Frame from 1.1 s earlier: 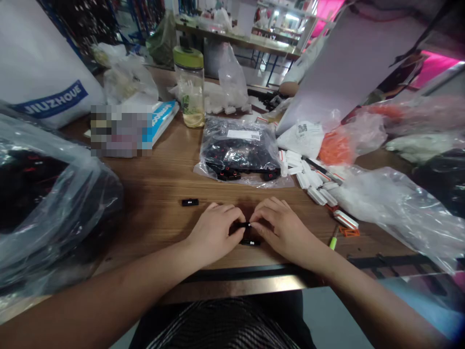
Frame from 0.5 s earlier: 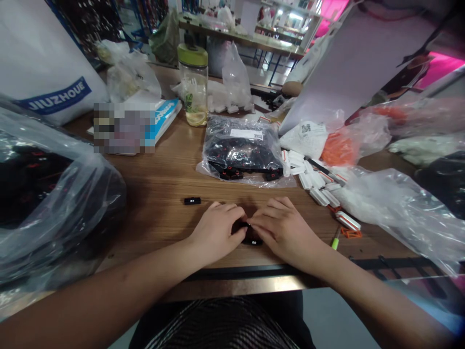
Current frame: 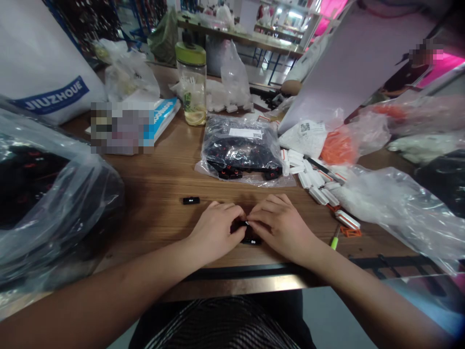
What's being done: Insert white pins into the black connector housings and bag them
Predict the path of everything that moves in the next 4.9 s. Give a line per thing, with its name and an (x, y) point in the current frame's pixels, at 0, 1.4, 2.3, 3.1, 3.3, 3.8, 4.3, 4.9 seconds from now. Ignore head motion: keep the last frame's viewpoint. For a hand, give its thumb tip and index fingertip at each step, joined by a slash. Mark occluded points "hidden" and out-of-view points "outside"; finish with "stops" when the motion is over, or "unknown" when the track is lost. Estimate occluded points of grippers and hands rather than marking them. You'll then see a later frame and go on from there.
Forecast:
right hand: (250, 221)/(248, 224) (249, 224)/(242, 224) (253, 221)/(248, 227) (253, 223)/(250, 227) (252, 222)/(254, 228) (253, 228)/(251, 228) (253, 229)/(250, 232) (263, 233)/(254, 235)

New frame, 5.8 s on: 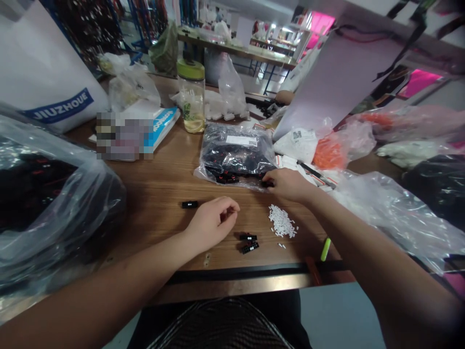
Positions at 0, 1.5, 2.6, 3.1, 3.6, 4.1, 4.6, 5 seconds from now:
black connector housing: (266, 183) (243, 217) stops
left hand: (233, 215)/(238, 216) (241, 221)/(242, 218) stops
right hand: (271, 187)/(264, 182) (294, 223)/(294, 228) (251, 215)/(251, 221) (251, 218)/(249, 224) (255, 223)/(246, 223) (288, 247)/(282, 247) (275, 232)/(277, 239) (250, 219)/(250, 223)

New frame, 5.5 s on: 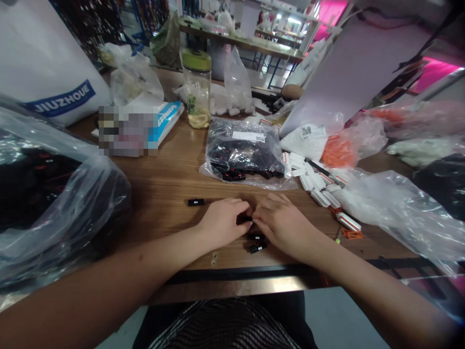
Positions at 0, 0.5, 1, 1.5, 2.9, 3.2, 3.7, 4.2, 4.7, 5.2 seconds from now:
black connector housing: (246, 218) (249, 220) (253, 225) stops
black connector housing: hidden hidden (244, 176) (244, 178) (245, 208) (245, 208) (245, 209) (245, 209) stops
left hand: (250, 223)/(249, 219) (249, 224)/(249, 221) (249, 223)/(250, 219) (236, 198)/(244, 185) (245, 211)/(252, 207) (246, 211)/(252, 208) (246, 212)/(252, 207) (246, 212)/(252, 208) (245, 215)/(248, 211) (247, 216)/(250, 214)
right hand: (255, 218)/(259, 225) (259, 215)/(257, 219) (248, 182)/(241, 178) (248, 183)/(248, 180) (310, 220)/(303, 219) (305, 222)/(301, 223) (305, 223)/(303, 227) (310, 223)/(305, 224) (307, 217)/(307, 223) (256, 210)/(257, 214)

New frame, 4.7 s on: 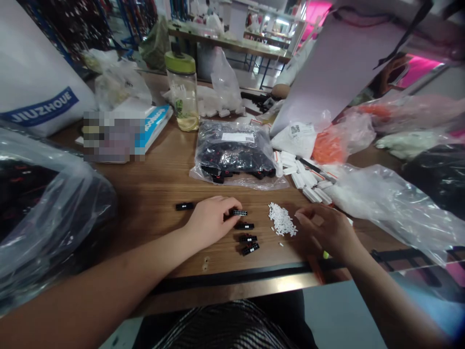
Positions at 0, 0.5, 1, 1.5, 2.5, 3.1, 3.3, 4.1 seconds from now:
right hand: (298, 215)/(299, 221) (246, 211)/(247, 215) (246, 213)/(244, 217) (247, 192)/(243, 196) (289, 207)/(285, 211) (290, 209)/(286, 211) (291, 212)/(290, 215) (246, 213)/(247, 217)

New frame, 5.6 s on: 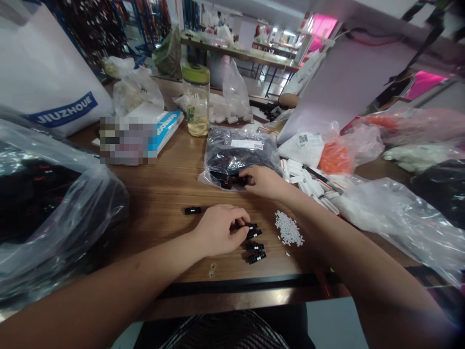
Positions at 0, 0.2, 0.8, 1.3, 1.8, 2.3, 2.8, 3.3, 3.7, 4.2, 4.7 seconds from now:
black connector housing: (243, 180) (252, 188) (243, 211) (245, 215) stops
left hand: (244, 229)/(248, 227) (241, 214)/(248, 212) (242, 216)/(247, 213) stops
right hand: (248, 186)/(239, 178) (252, 194)/(248, 188) (251, 208)/(252, 213) (308, 237)/(319, 249) (308, 238)/(307, 243) (306, 237)/(307, 244) (264, 213)/(262, 215) (254, 216)/(252, 218) (256, 220)/(250, 221) (303, 219)/(300, 223) unknown

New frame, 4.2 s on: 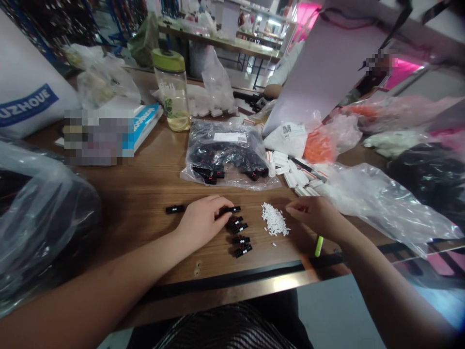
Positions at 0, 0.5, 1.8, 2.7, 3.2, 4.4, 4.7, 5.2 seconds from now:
black connector housing: hidden hidden hidden hidden hidden (225, 181) (226, 199) (228, 206)
left hand: (228, 213)/(232, 210) (227, 213)/(232, 210) (227, 215)/(230, 211) (227, 215)/(229, 211) (227, 216)/(229, 212) (220, 202)/(226, 195) (224, 204)/(230, 199) (225, 211)/(229, 206)

